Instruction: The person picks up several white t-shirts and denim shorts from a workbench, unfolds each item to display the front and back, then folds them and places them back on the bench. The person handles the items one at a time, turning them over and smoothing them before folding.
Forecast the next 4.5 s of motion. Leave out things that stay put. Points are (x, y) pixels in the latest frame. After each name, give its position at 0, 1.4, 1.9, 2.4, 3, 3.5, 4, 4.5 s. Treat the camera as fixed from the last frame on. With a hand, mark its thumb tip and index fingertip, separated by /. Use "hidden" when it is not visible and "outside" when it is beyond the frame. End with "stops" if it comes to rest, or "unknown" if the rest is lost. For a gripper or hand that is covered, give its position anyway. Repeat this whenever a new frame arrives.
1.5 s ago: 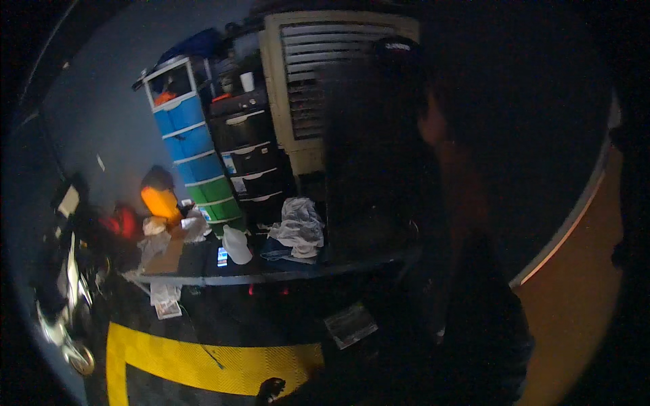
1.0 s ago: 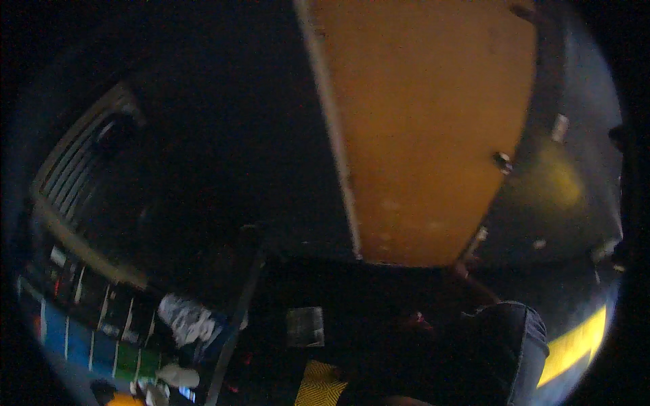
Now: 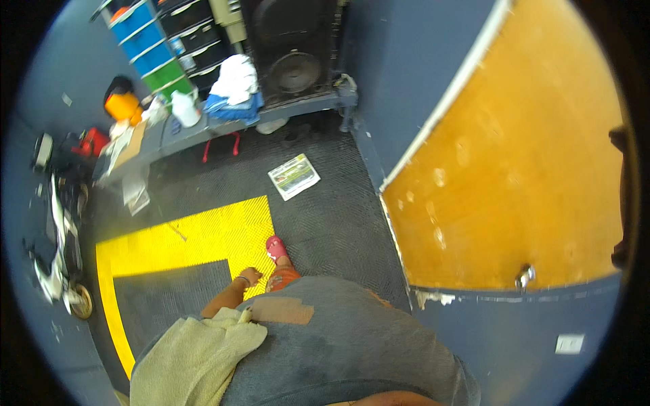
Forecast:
white "Practice Safe Sets" t-shirt: (238, 75) (234, 71) (195, 45) (142, 47) (120, 75) (135, 63) (125, 69) (108, 75)
left hand: (263, 282)/(259, 277) (190, 207)/(191, 213) (159, 115)/(159, 117) (142, 36)/(139, 35) (88, 55)/(91, 55) (123, 58)/(119, 46) (109, 57)/(107, 55) (82, 70)/(81, 75)
right hand: (373, 292)/(374, 293) (249, 68)/(253, 66) (190, 24)/(192, 25) (126, 26)/(122, 25) (125, 51)/(124, 54) (114, 53)/(114, 58) (132, 51)/(129, 51) (108, 36)/(108, 35)

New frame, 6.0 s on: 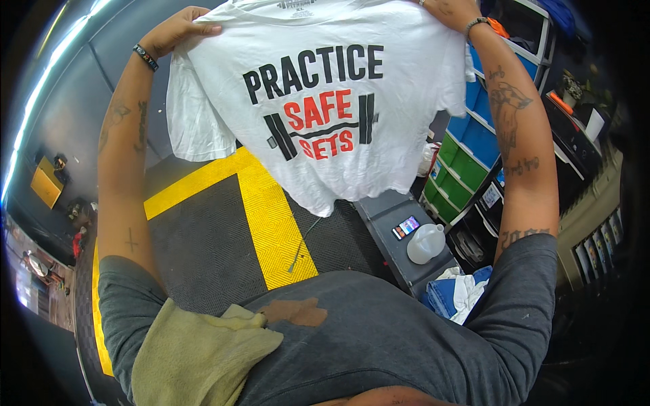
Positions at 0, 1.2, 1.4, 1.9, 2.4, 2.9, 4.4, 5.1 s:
white "Practice Safe Sets" t-shirt: (320, 101) (319, 114) (326, 111) (355, 101) (351, 122) (317, 296) (357, 146) (364, 173)
left hand: (223, 25)/(222, 29) (182, 19)/(179, 25) (169, 18)/(175, 20) (172, 20)/(166, 27) (238, 36)/(255, 38) (291, 259)/(295, 262) (313, 108)/(317, 105) (306, 216)/(301, 219)
right hand: outside outside/(468, 2) outside outside/(522, 3) (476, 61)/(481, 63) (361, 310)/(365, 313) (403, 160)/(401, 160) (379, 334)/(376, 337)

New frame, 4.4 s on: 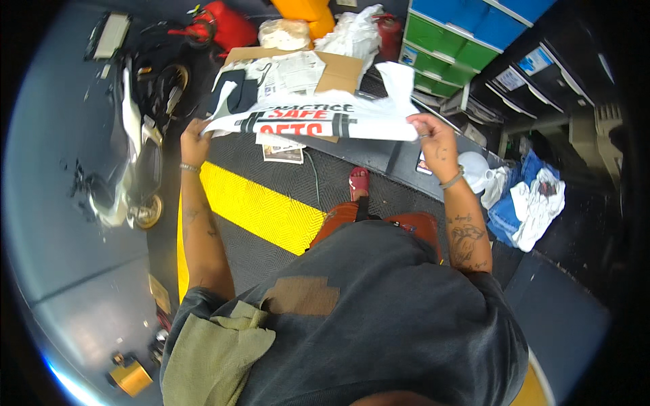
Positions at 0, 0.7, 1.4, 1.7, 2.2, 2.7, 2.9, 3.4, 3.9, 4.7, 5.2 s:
white "Practice Safe Sets" t-shirt: (310, 116) (404, 282) stops
white t-shirt with fireplace print: (541, 203) (541, 203) (541, 203) (544, 201) (595, 249) (615, 256) (607, 231) (592, 240) (542, 196) (321, 164) (285, 185)
left hand: (210, 131)/(211, 121) (323, 224)/(321, 228) (369, 240)/(368, 243) (345, 240)/(340, 241) (446, 223)/(436, 220) (610, 223)/(617, 191) unknown
right hand: (415, 123)/(409, 120) (463, 260)/(462, 261) (524, 217)/(526, 219) (549, 202)/(551, 206) (623, 221)/(621, 215) unknown

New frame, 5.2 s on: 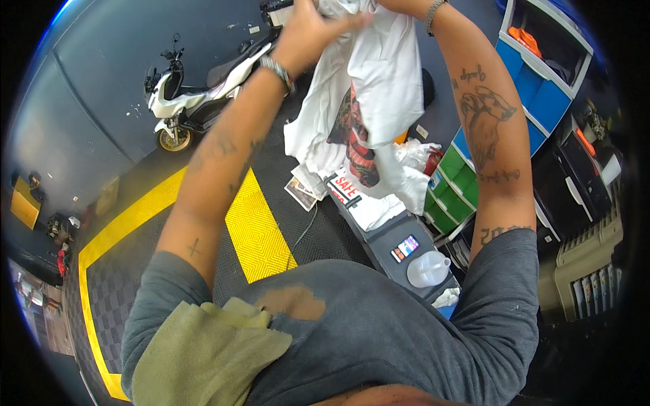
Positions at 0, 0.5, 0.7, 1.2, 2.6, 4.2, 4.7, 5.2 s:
white t-shirt with fireplace print: (361, 112) (336, 98) (303, 121) (282, 119) (258, 106) (222, 113) (228, 107) (247, 114)
left hand: (362, 19)/outside (229, 29)/(238, 30) outside (272, 116)/(261, 102) (130, 51)/(131, 63) (75, 54)/(66, 71) (83, 41)/(74, 59) (89, 55)/(92, 65)
right hand: outside (429, 11)/(425, 5) (315, 38)/(300, 14) outside outside outside outside outside

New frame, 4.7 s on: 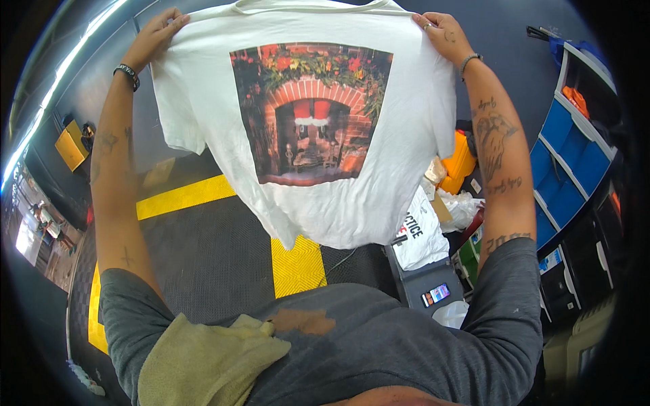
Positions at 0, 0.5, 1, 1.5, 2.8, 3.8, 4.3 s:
white t-shirt with fireplace print: (310, 120) (326, 131) (327, 120) (343, 177) (376, 246) (407, 222) (407, 222)
left hand: (189, 15)/(176, 28) (195, 30)/(193, 41) (176, 32)/(176, 46) (258, 103)/(280, 114) (321, 191)/(318, 187) (358, 168)/(360, 169) (320, 255)/(318, 259)
right hand: (412, 18)/(416, 25) (437, 21)/(442, 20) (463, 17)/(461, 16) (436, 150)/(436, 147) (459, 282)/(457, 274) (420, 250)/(421, 244) (394, 379)/(394, 382)

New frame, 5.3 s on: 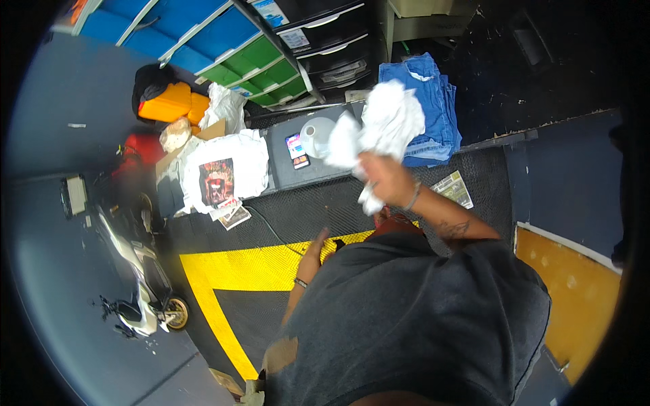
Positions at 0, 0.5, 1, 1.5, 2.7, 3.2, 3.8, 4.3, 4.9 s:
white t-shirt with gray print: (381, 132) (292, 356) (234, 362) (197, 351) (220, 363) (201, 355) (236, 331) (209, 370) (202, 378)
left hand: (332, 254)/(325, 236) (277, 352)/(270, 344) outside outside (274, 366)/(261, 351) (232, 351)/(223, 342) (212, 360)/(229, 354) outside/(161, 392) outside
right hand: (366, 174)/(358, 159) (277, 358)/(267, 350) (230, 287)/(219, 285) (117, 207)/(122, 208) (134, 396)/(125, 385) (144, 402)/(139, 401) (166, 358)/(154, 340) (237, 372)/(218, 362) (173, 325)/(176, 320)

